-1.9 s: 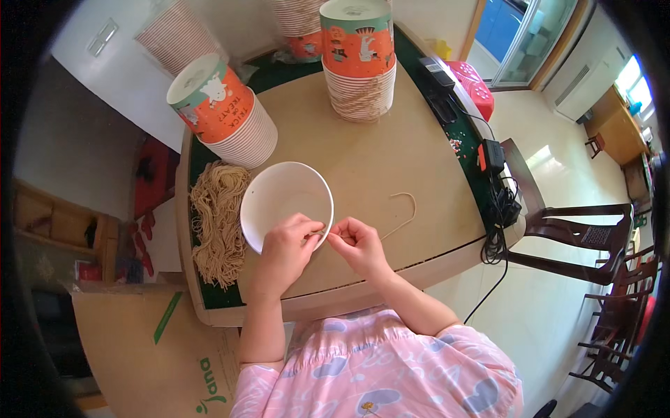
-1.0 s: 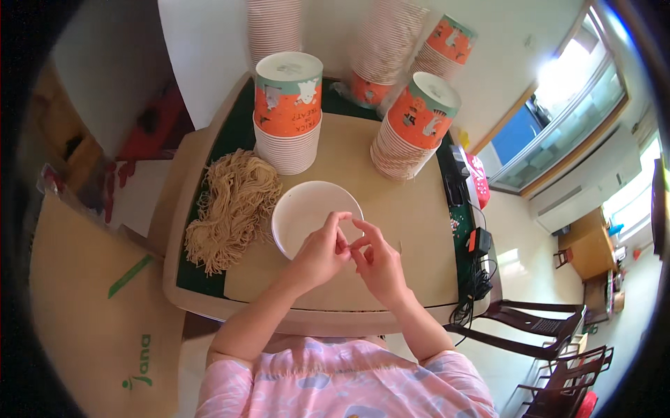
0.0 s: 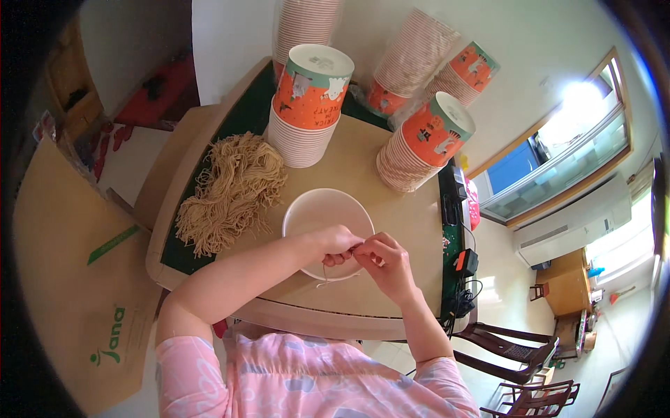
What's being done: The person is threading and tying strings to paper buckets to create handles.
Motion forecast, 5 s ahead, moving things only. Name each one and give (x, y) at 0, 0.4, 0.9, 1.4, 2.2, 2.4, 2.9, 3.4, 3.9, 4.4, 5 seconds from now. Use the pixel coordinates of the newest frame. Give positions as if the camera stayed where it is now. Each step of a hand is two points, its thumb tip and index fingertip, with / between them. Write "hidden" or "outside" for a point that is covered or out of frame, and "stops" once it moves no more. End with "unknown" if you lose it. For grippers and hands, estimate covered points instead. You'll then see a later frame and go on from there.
orange and green paper bucket: (328, 228) (323, 231) (310, 243) (309, 237) (309, 240) (309, 240) (304, 239) stops
beige twine string: (337, 276) (331, 273) (353, 268) (355, 271) (342, 281) (341, 283) (338, 283) (337, 280) (335, 280) (321, 285) (319, 283)
left hand: (363, 242)/(354, 256) (361, 247)/(358, 252) (360, 249)/(358, 253) (353, 268)/(353, 266) (343, 268)/(344, 265) (341, 267)/(342, 263) (338, 262)/(338, 260) (338, 268)/(339, 264) (336, 267)/(336, 265) (324, 258)/(322, 256) (324, 261)/(326, 245)
right hand: (359, 256)/(359, 252) (360, 259)/(361, 255) (363, 257)/(364, 253) (359, 260)/(356, 260) (352, 269)/(345, 263) (349, 265)/(344, 260) (347, 261)/(340, 262) (347, 262)/(340, 263) (344, 265)/(338, 264) (333, 268)/(334, 259) (332, 269)/(335, 264)

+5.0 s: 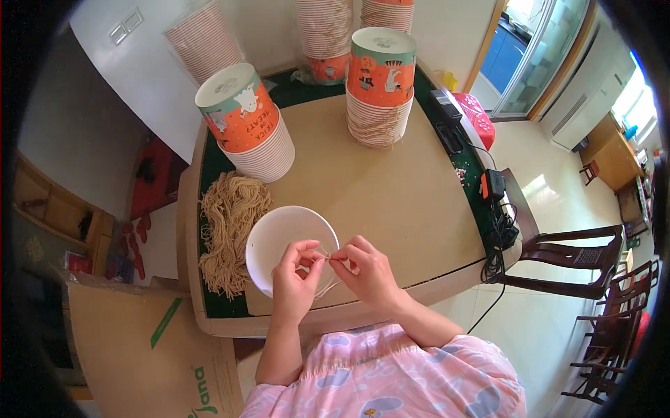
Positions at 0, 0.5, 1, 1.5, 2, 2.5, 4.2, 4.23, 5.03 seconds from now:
orange and green paper bucket: (291, 251) (289, 252) (289, 252) (289, 255) (286, 256) (291, 255) (303, 250) (308, 249) (322, 235)
beige twine string: (328, 282) (327, 284) (327, 282) (325, 274) (322, 273) (324, 272) (324, 257) (326, 254) (316, 237)
left hand: (324, 260)/(317, 244) (324, 260)/(321, 241) (323, 266)/(319, 247) (317, 265)/(316, 258) (315, 264)/(311, 250) (313, 254)/(314, 257) (306, 273)/(308, 273) (301, 274)/(303, 272) (291, 276)/(302, 256)
right hand: (335, 263)/(335, 257) (333, 265)/(334, 258) (332, 266)/(332, 260) (332, 265)/(334, 261) (326, 265)/(326, 261) (329, 260)/(330, 258) (353, 243)/(354, 240) (357, 235)/(358, 233) (327, 301)/(313, 282)

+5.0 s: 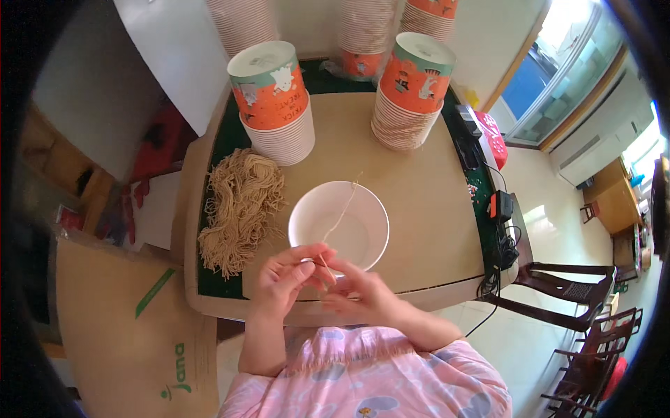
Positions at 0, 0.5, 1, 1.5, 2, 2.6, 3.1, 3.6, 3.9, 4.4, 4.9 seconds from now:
orange and green paper bucket: (338, 227) (331, 206) (321, 202) (321, 204) (321, 203) (318, 204) (324, 208) (310, 228) stops
beige twine string: (333, 228) (342, 253) (357, 250) (357, 260) (343, 247) (342, 243) (344, 248) (350, 245) (344, 250) (351, 243) (357, 240)
left hand: (303, 264)/(316, 245) (324, 258)/(326, 249) (332, 239)/(329, 225) (355, 260)/(354, 258) (343, 242)/(347, 227) (340, 244)/(345, 232) (344, 239)/(346, 229) (342, 244)/(340, 241) (342, 245)/(337, 238) (354, 249)/(353, 240) (355, 243)/(351, 242)
right hand: (333, 294)/(322, 273) (378, 260)/(370, 254) (379, 257)/(382, 235) (360, 272)/(364, 252) (355, 252)/(354, 252) (349, 242)/(348, 242) (350, 245)/(351, 242) (369, 251)/(369, 235) (351, 249)/(351, 226) (358, 244)/(365, 222) (374, 236)/(375, 221)

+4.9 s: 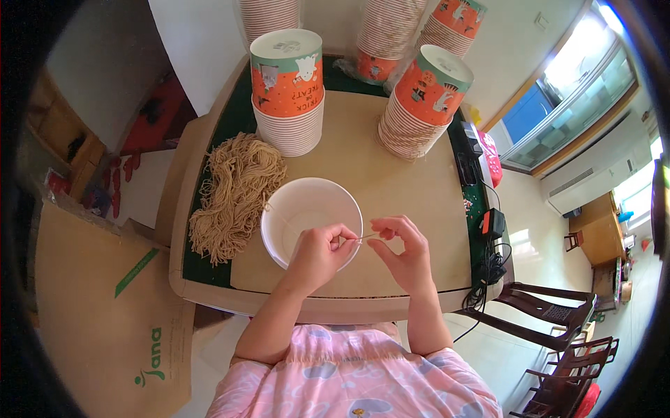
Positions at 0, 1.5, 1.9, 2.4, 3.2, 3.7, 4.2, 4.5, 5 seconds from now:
beige twine string: (358, 239) (346, 238) (341, 242) (293, 236) (294, 225) (292, 220) stops
left hand: (355, 242)/(351, 241) (343, 220)/(344, 228) (348, 234)/(345, 251) (350, 256)/(350, 254) (347, 254)/(346, 249) (342, 248)/(341, 244) (342, 250)/(341, 247) (338, 245)/(336, 245) (331, 240)/(329, 240)
right hand: (375, 238)/(380, 223) (354, 237)/(361, 238) (343, 244)/(352, 244) (357, 237)/(356, 243) (353, 255)/(348, 246) (351, 249)/(350, 247) (352, 246)/(350, 245) (349, 248)/(348, 241) (342, 246)/(343, 240)

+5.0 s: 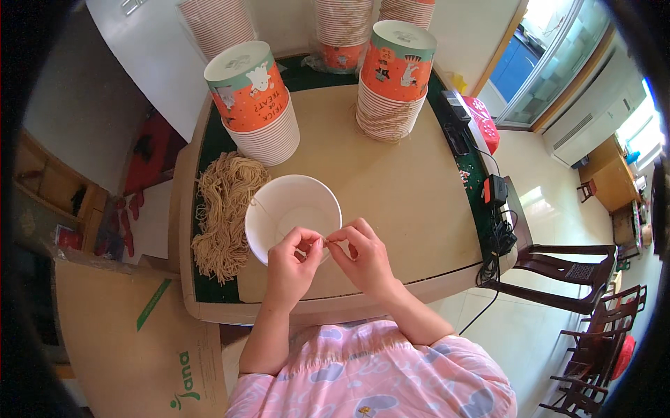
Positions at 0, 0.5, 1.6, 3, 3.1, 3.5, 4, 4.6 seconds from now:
orange and green paper bucket: (293, 220) (299, 224) (307, 227) (309, 236) (309, 236) (305, 238) (314, 240) (375, 202)
beige twine string: (278, 228) (327, 251) (332, 254) (355, 250) (356, 248) (352, 237) (364, 227) (364, 174)
left hand: (319, 241)/(318, 241) (326, 248)/(330, 243) (328, 251)/(327, 254) (349, 256)/(353, 271) (348, 256)/(352, 270) (352, 251)/(354, 260) (275, 203)/(278, 205) (307, 220)/(299, 208)
right hand: (332, 245)/(332, 239) (336, 250)/(339, 246) (340, 251)/(339, 250) (362, 247)/(363, 244) (363, 248)/(364, 244) (353, 245)/(355, 233) (345, 195)/(342, 197) (404, 158)/(397, 150)

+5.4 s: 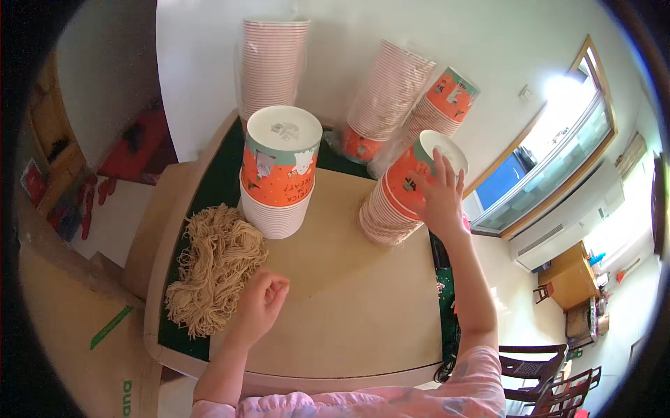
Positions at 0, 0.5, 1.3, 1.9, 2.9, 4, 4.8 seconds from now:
orange and green paper bucket: (281, 156) (281, 156) (281, 156) (281, 156) (281, 156) (283, 138) (302, 259)
left hand: (286, 289)/(286, 284) (240, 194)/(237, 187) (237, 184)/(238, 188) (235, 183)/(234, 186) (237, 184)/(235, 183) (237, 169)/(240, 168) (226, 238)/(227, 229)
right hand: (415, 198)/(414, 175) (338, 203)/(337, 194) (319, 351)/(317, 324) (315, 326)/(317, 300) (359, 259)/(362, 249) (323, 168)/(318, 173) (368, 263)/(359, 257)

